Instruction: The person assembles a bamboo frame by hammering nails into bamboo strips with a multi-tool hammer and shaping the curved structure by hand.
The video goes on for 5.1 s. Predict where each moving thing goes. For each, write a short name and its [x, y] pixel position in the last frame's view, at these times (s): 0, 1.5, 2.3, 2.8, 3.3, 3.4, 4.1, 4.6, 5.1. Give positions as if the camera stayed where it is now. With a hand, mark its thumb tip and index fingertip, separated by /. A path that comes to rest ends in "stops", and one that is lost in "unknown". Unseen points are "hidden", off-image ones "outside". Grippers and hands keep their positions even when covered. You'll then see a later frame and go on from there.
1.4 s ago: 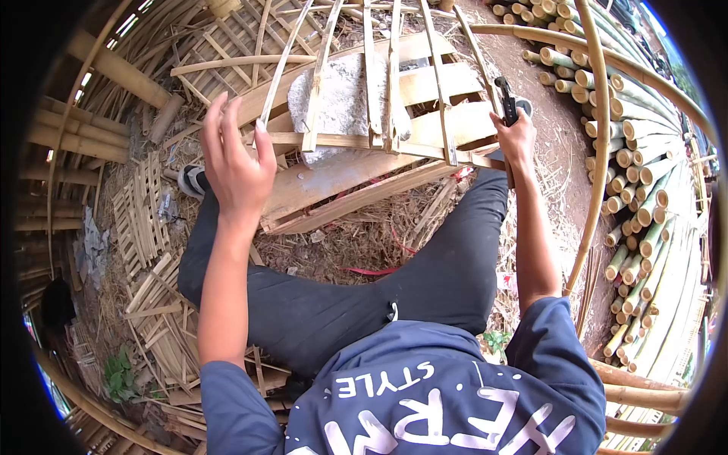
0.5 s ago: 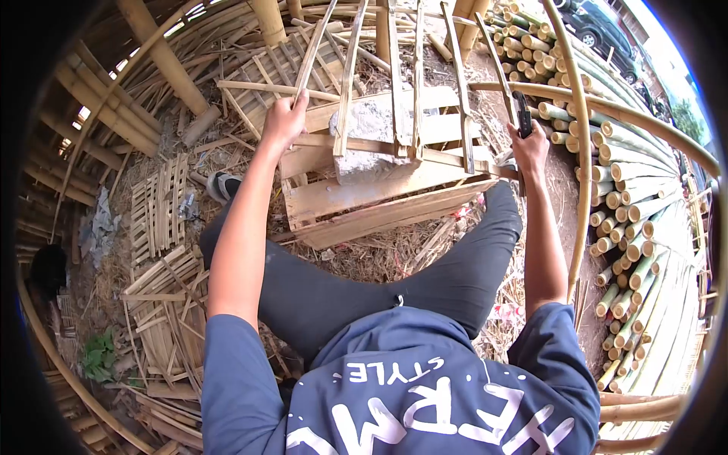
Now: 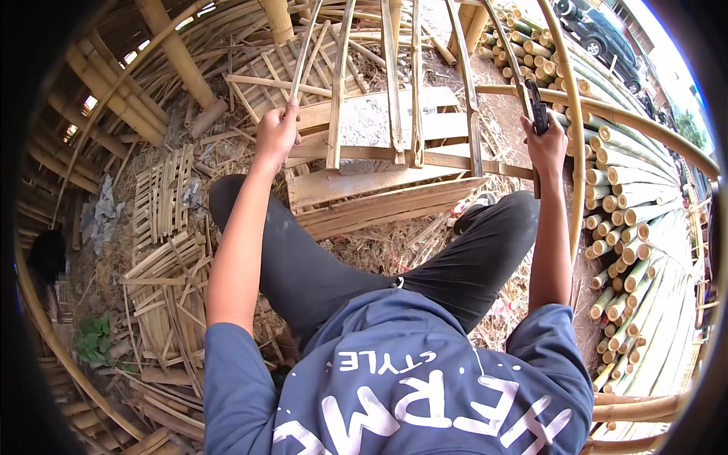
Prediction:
bamboo slat frame: [416, 68] [436, 132] [430, 137] [415, 151] [416, 172] [416, 172] [426, 181] [416, 168] [413, 161]
black multi-tool hammer: [538, 111] [467, 242] [420, 251] [367, 261] [464, 109] [464, 110] [448, 105] [389, 129] [386, 128]
left hand: [296, 98]/[297, 123] [374, 80]/[364, 84] [380, 78]/[372, 76] [382, 88]/[371, 88] [383, 89]/[369, 91] [385, 89]/[370, 91] [392, 97]/[377, 98] [391, 94]/[381, 90] [334, 111]/[333, 99]
right hand: [524, 118]/[535, 123] [455, 246]/[465, 250] [404, 260]/[414, 257] [366, 273]/[378, 261] [457, 126]/[463, 112] [461, 126]/[464, 108] [449, 115]/[458, 108] [402, 125]/[399, 117] [402, 126]/[394, 112]

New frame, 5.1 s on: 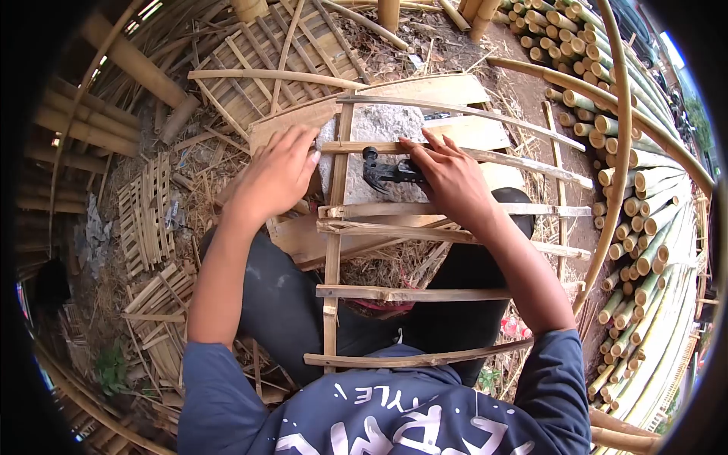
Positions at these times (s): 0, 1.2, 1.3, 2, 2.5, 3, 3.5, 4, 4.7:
bamboo slat frame: [438, 233] [441, 235] [440, 236] [434, 233] [429, 233] [420, 232] [421, 233] [424, 233] [437, 235]
black multi-tool hammer: [398, 172] [401, 172] [399, 173] [399, 172] [400, 173] [406, 154] [377, 112] [376, 105] [393, 94]
right hand: [422, 169]/[410, 144] [425, 179]/[411, 140] [425, 179]/[410, 141] [416, 184]/[405, 143] [413, 183]/[399, 139] [405, 170]/[403, 145] [372, 132]/[385, 121] [381, 116]/[387, 95] [400, 105]/[405, 85]

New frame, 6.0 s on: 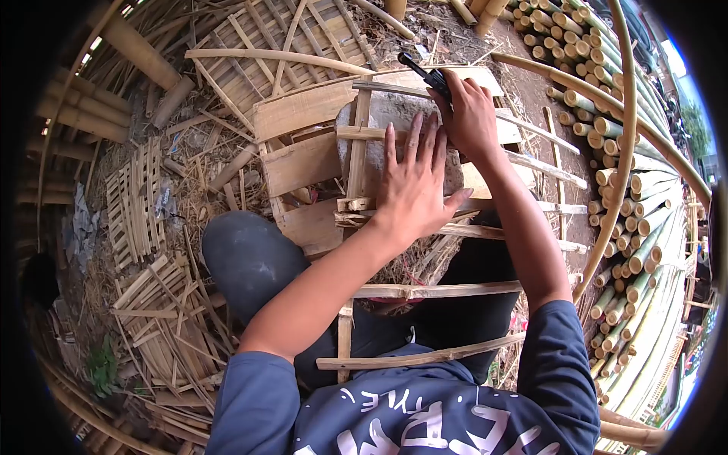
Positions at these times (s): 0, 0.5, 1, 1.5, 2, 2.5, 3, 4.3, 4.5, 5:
black multi-tool hammer: [430, 78] [458, 62] [407, 104] [400, 108] [423, 95] [414, 131] [418, 134] [438, 68] [435, 70] [430, 74]
left hand: [470, 188]/[438, 128] [465, 186]/[438, 128] [461, 191]/[436, 145] [458, 189]/[447, 142] [459, 192]/[437, 145] [461, 192]/[457, 171] [461, 200]/[456, 163] [466, 185]/[439, 131] [460, 178]/[439, 132] [457, 175]/[449, 151]
right hand: [432, 92]/[442, 71] [447, 77]/[456, 74] [418, 124]/[419, 90] [414, 131]/[405, 88] [430, 118]/[430, 79] [427, 128]/[418, 116] [428, 136]/[415, 123] [432, 80]/[445, 63] [434, 87]/[443, 71] [433, 93]/[442, 79]

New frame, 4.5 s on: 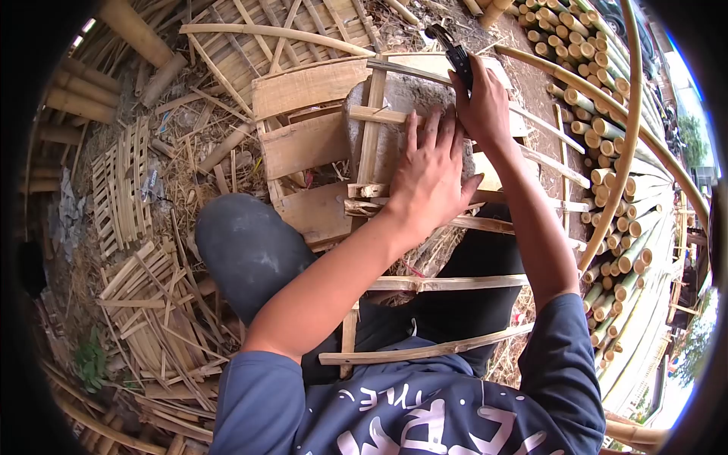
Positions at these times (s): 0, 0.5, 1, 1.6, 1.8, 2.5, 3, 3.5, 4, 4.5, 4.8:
bamboo slat frame: [466, 221] [469, 222] [469, 220] [467, 220] [468, 221] [461, 218] [455, 217] [456, 216] [450, 217] stops
black multi-tool hammer: [456, 57] [451, 60] [447, 60] [451, 59] [476, 55] [427, 103] [417, 103] [440, 95] [435, 90] [407, 105] [444, 81]
left hand: [477, 169]/[458, 120] [478, 166]/[471, 142] [419, 151]/[398, 102] [416, 145]/[376, 95] [417, 147]/[376, 95] [411, 152]/[375, 97] stops
right hand: [454, 73]/[465, 58] [452, 79]/[463, 67] [451, 81]/[460, 66] [454, 80]/[464, 63] [468, 71]/[484, 57] [438, 134]/[439, 90] [435, 136]/[433, 82] [446, 125]/[455, 69] [440, 126]/[450, 69] [426, 137]/[413, 88] [434, 120]/[433, 66]

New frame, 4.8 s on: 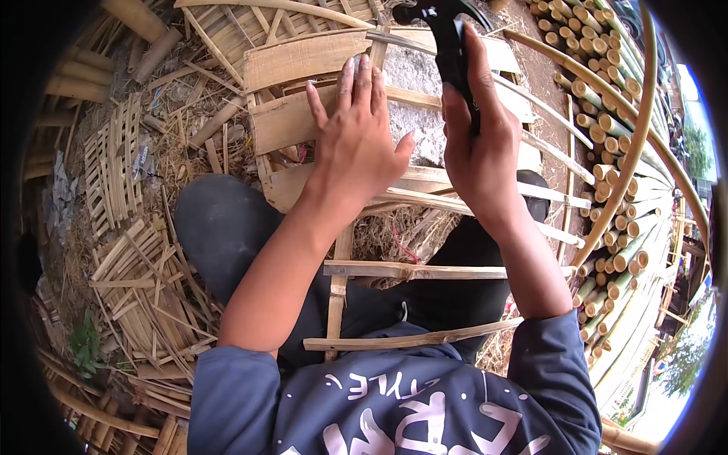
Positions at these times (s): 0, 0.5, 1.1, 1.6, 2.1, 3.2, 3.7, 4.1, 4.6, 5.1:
black multi-tool hammer: [452, 55] [410, 81] [406, 82] [448, 63] [410, 87] [448, 68] [402, 91] [396, 92] [454, 58] [437, 51]
right hand: [437, 96]/[439, 36] [429, 114]/[418, 62] [421, 109]/[411, 60] [436, 101]/[437, 47] [426, 112]/[414, 67] [443, 96]/[445, 50] [419, 105]/[409, 61] [415, 106]/[402, 62] [449, 85]/[460, 40] [434, 72]/[446, 28]

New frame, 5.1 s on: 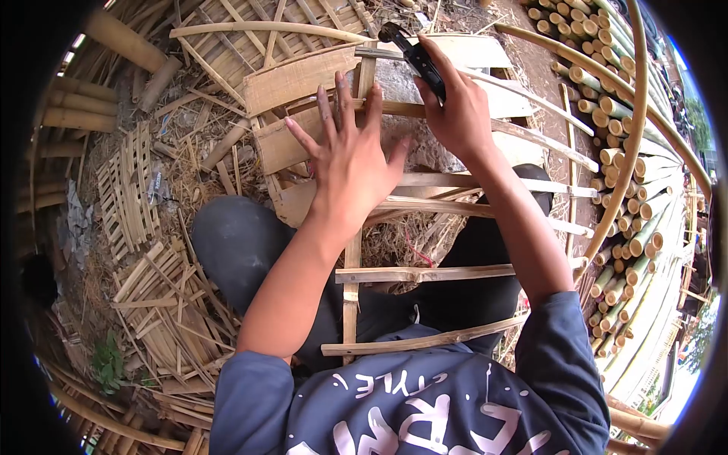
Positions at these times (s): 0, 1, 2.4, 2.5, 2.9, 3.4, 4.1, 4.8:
black multi-tool hammer: [419, 60] [423, 58] [398, 95] [398, 88] [411, 77] [389, 102] [392, 99] [507, 82]
left hand: [400, 141]/[373, 88] [347, 88]/[322, 92] [339, 89]/[305, 100] unknown
right hand: [420, 81]/[424, 37] [424, 80]/[434, 37] [412, 126]/[400, 72] [416, 123]/[403, 70] [413, 118]/[408, 65] [410, 127]/[395, 84] [414, 128]/[391, 82] [506, 114]/[516, 61]

